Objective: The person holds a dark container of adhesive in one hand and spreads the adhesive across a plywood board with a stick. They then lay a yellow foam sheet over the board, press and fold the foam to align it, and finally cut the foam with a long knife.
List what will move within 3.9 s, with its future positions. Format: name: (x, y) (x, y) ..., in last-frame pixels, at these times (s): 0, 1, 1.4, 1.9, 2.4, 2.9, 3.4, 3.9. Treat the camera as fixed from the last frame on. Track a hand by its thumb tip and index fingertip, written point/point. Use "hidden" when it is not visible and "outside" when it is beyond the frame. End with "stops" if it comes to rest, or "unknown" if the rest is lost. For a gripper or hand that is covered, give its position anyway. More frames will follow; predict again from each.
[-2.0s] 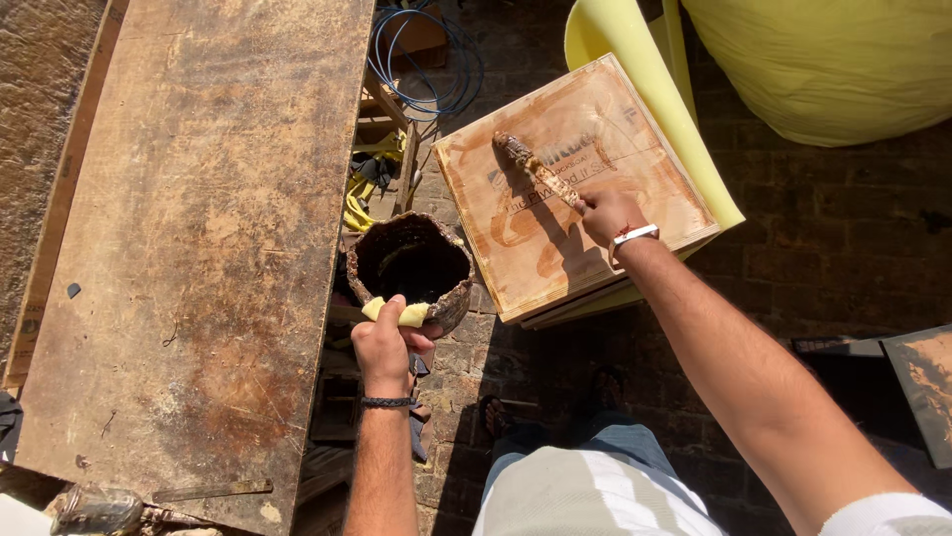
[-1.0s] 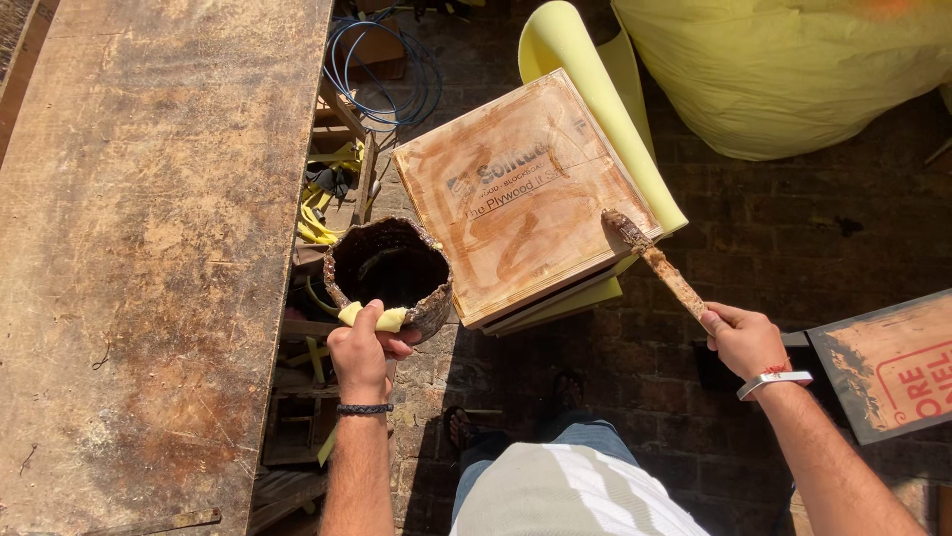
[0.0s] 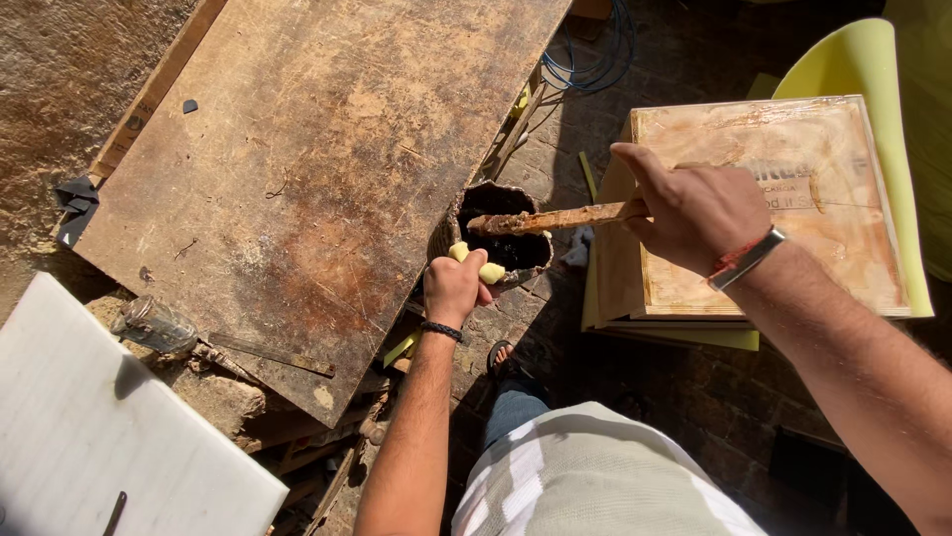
dark crusted adhesive can: (495, 238) (320, 261) (321, 249) stops
wooden glue-spreading stick: (562, 217) (309, 192) stops
large yellow foam sheet: (870, 104) (870, 104) (870, 104) (797, 179) (869, 136) (798, 118) (797, 121) (868, 51)
left hand: (479, 250)/(485, 284) (346, 279)/(380, 276) (520, 252)/(537, 260) (733, 257)/(736, 267) outside (949, 292)/(947, 253) outside (768, 135)/(769, 88)
right hand: (629, 215)/(622, 154) (622, 238)/(607, 244) (921, 327)/(882, 349) (899, 314)/(845, 317) outside (891, 276)/(863, 237) outside/(930, 211) outside

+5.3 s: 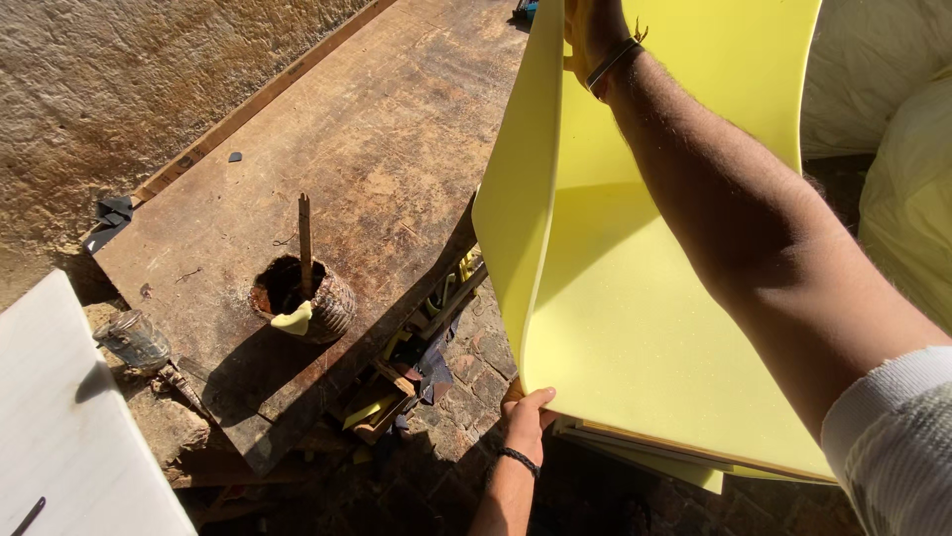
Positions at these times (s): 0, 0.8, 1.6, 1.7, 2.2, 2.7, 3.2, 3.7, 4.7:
dark crusted adhesive can: (303, 299) (303, 299) (267, 336) (263, 337) (266, 358) stops
large yellow foam sheet: (632, 246) (518, 212) (521, 238) (521, 234) (539, 283) (551, 313) (532, 318) (529, 319) (546, 288)
left hand: (549, 390)/(548, 379) (523, 327)/(516, 304) (262, 356)/(284, 365) (262, 365)/(292, 373) (548, 372)/(544, 374) (521, 359)/(500, 348) (503, 374)/(482, 365) (518, 386)/(491, 372) (689, 452)/(686, 434)

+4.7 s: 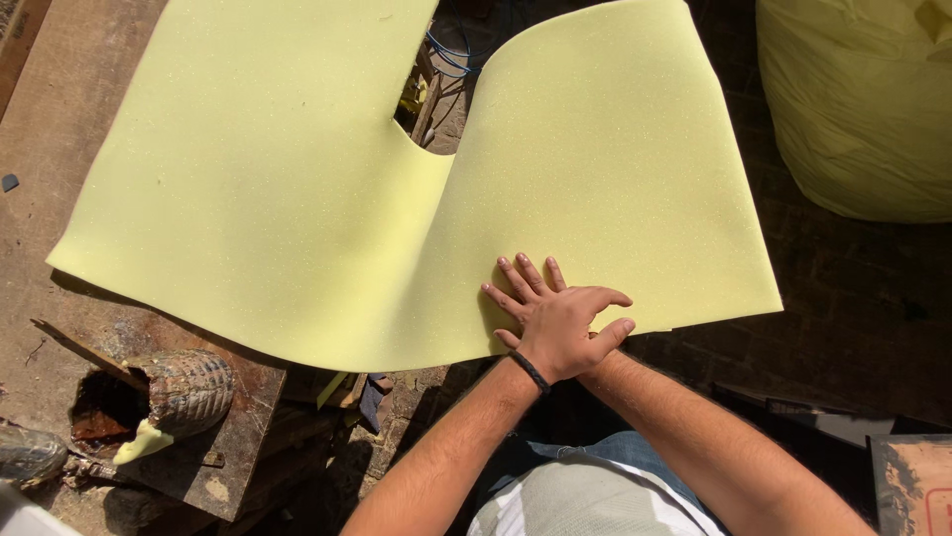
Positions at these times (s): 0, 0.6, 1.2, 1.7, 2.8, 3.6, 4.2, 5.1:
large yellow foam sheet: (431, 208) (433, 189) (453, 176) (453, 178) (452, 206) (466, 209) (452, 199) (459, 206)
left hand: (621, 328)/(616, 307) (543, 149)/(513, 113) (532, 230)/(487, 195) (537, 231)/(494, 194) (527, 285)/(497, 248) (606, 318)/(585, 265) (563, 319)/(546, 278) (534, 395)/(515, 385)
right hand: (495, 337)/(484, 284) (606, 222)/(608, 173) (630, 112)/(671, 63) (692, 229)/(745, 191) (756, 264)/(727, 279) (650, 309)/(681, 268) (596, 302)/(604, 252) (510, 341)/(466, 301)

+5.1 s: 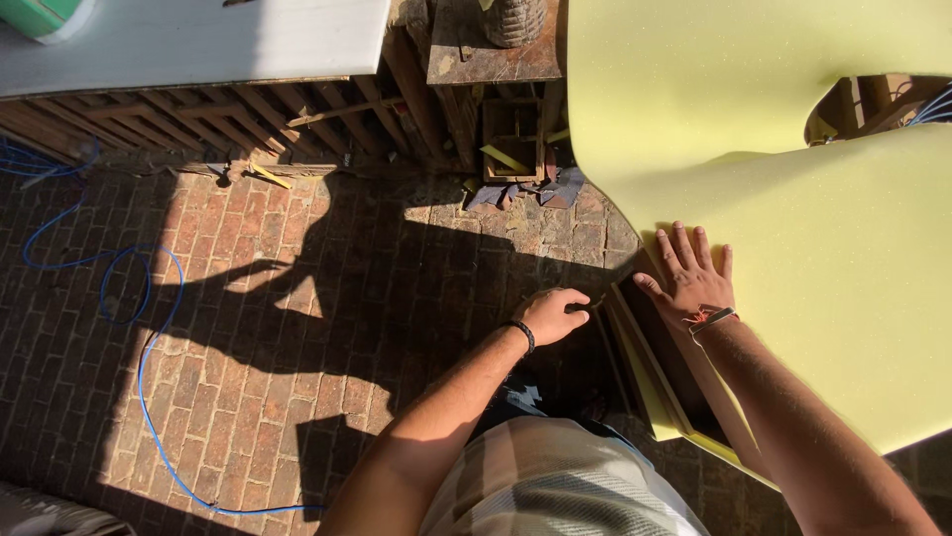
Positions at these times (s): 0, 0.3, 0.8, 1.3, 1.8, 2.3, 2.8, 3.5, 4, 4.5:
large yellow foam sheet: (773, 186) (793, 199) (774, 212) (739, 243) (722, 219) (861, 218) (747, 184) (725, 187) (760, 186) outside
plywood box with printed lettering: (692, 380) (692, 380) (692, 380) (763, 399) (834, 418) (904, 437) (766, 327) (660, 322) (756, 315) (756, 315)
left hand: (585, 315)/(585, 299) (586, 323)/(587, 310) (608, 280)/(615, 293) (627, 266)/(634, 300) (650, 256)/(680, 276) (903, 277)/(908, 276) (803, 355)/(805, 331) (701, 431)/(682, 422) (646, 172)/(640, 169) outside
right hand: (635, 279)/(660, 229) (655, 296)/(672, 257) (689, 331)/(702, 303) (854, 409)/(951, 465) (893, 419)/(943, 480) outside outside/(900, 396) (890, 417)/(930, 432) (842, 421)/(911, 459) (853, 471)/(879, 477)

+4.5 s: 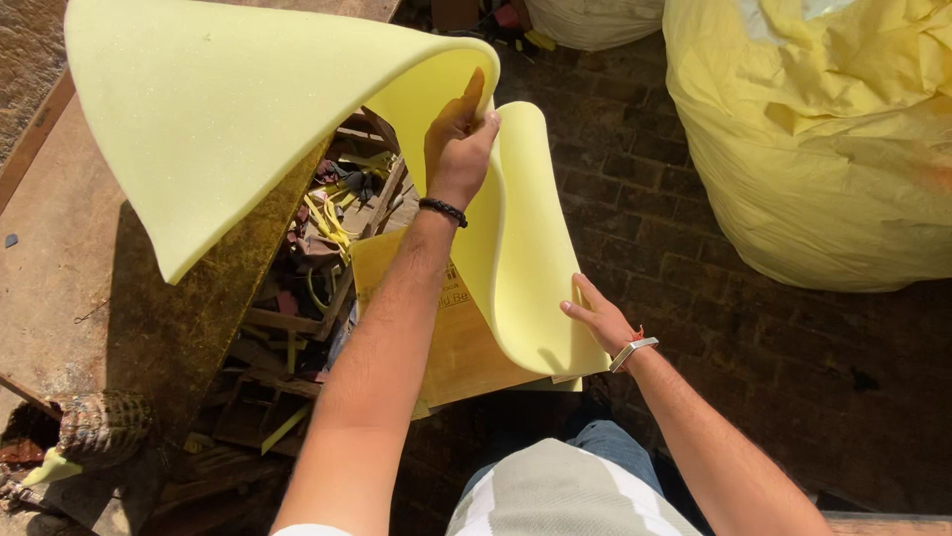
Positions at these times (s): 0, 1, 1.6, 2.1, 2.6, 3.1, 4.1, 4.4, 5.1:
dark crusted adhesive can: (80, 435) (80, 435) (80, 435) (80, 435) (80, 435) (98, 402) (260, 340) (350, 322) (365, 321)
wooden glue-spreading stick: (28, 398) (28, 398) (28, 398) (28, 398) (28, 398) (65, 380) (338, 357) (488, 329) (499, 260)
large yellow foam sheet: (402, 97) (603, 239) stops
left hand: (494, 116)/(491, 106) (499, 351)/(495, 340) outside outside (84, 482)/(103, 466) (103, 417)/(143, 413) (239, 360)/(260, 380) (327, 339)/(342, 366) (347, 341)/(365, 366)
right hand: (562, 302)/(578, 275) (765, 309)/(764, 302) (368, 396)/(365, 391) (286, 370)/(284, 369) (72, 371)/(65, 369) (54, 362)/(62, 350) (354, 408)/(362, 398) (514, 393)/(519, 390) (525, 302)/(531, 303)

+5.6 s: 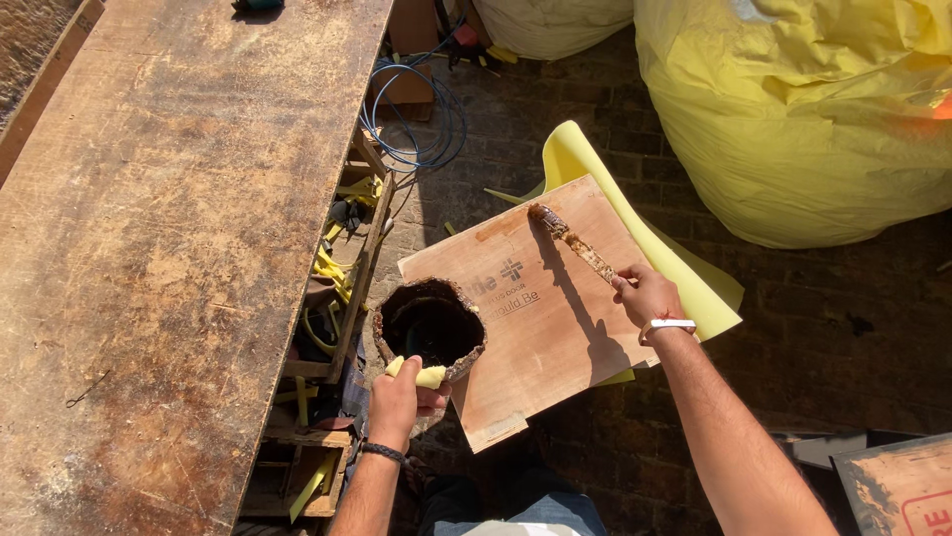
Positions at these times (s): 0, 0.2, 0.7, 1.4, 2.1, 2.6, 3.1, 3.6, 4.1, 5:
dark crusted adhesive can: (427, 337) (406, 336) (375, 367) (365, 381) (368, 427) (392, 459) (402, 448) (433, 431) (486, 397) (508, 373)
wooden glue-spreading stick: (579, 247) (554, 255) (501, 264) (457, 289) (544, 444) (550, 494) (550, 500) (653, 434) (686, 412) (665, 286)
left hand: (416, 358)/(437, 377) (392, 361)/(417, 381) (360, 390)/(387, 407) (349, 404)/(378, 421) (353, 451)/(383, 472) (373, 478)/(397, 501) (382, 468)/(404, 491) (416, 446)/(435, 470) (464, 419)/(480, 443) (491, 392)/(511, 418)
right hand: (621, 276)/(624, 278) (591, 286)/(596, 284) (546, 286)/(552, 284) (516, 305)/(516, 300) (597, 466)/(597, 461) outside/(609, 535) outside/(594, 534) (671, 488)/(677, 486) (735, 456)/(739, 452) (698, 333)/(698, 323)

